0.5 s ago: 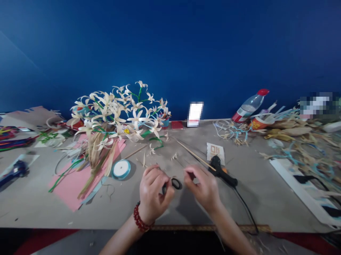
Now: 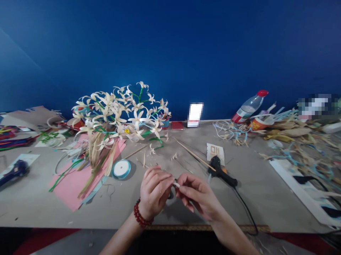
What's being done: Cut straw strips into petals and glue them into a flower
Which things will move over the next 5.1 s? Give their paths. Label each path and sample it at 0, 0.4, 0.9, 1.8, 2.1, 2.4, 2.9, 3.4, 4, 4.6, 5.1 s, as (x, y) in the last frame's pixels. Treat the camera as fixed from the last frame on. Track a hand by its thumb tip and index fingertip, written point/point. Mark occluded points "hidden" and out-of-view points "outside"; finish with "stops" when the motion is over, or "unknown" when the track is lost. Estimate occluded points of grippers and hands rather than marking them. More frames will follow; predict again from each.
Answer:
small pale straw petal: (176, 185) (172, 182) (172, 184) (176, 189) (175, 188) (172, 186) (173, 185) (176, 181) (170, 178) (171, 180) (172, 185)
partly made straw flower: (175, 157) (175, 157) (175, 157) (175, 157) (175, 157) (175, 157) (175, 157) (175, 157) (175, 157) (178, 166) (176, 179)
left hand: (168, 184)/(176, 182) (165, 177)/(170, 180) (162, 173)/(168, 180) (173, 184)/(173, 186) (164, 173)/(165, 180) (170, 181)/(168, 183) (169, 180)/(168, 183) (178, 184)/(175, 184) (172, 180)/(171, 183) (173, 183)/(174, 185) (175, 190)/(175, 192)
right hand: (179, 187)/(181, 188) (176, 188)/(177, 188) (176, 188)/(178, 189) (179, 190)/(182, 190) (180, 191)/(182, 191) (177, 188)/(179, 188) (177, 186)/(179, 189) (181, 188)/(182, 193) (181, 162)/(182, 163) (179, 173)/(178, 175) (179, 182)/(177, 186)

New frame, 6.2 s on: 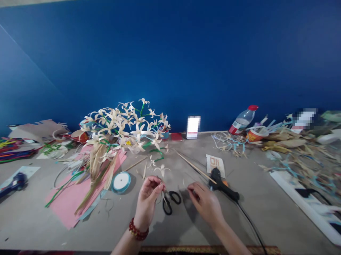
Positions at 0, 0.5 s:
partly made straw flower: (162, 170) (174, 182)
left hand: (162, 185)/(159, 183) (173, 192)/(171, 189)
right hand: (190, 191)/(186, 192) (183, 191)/(181, 192)

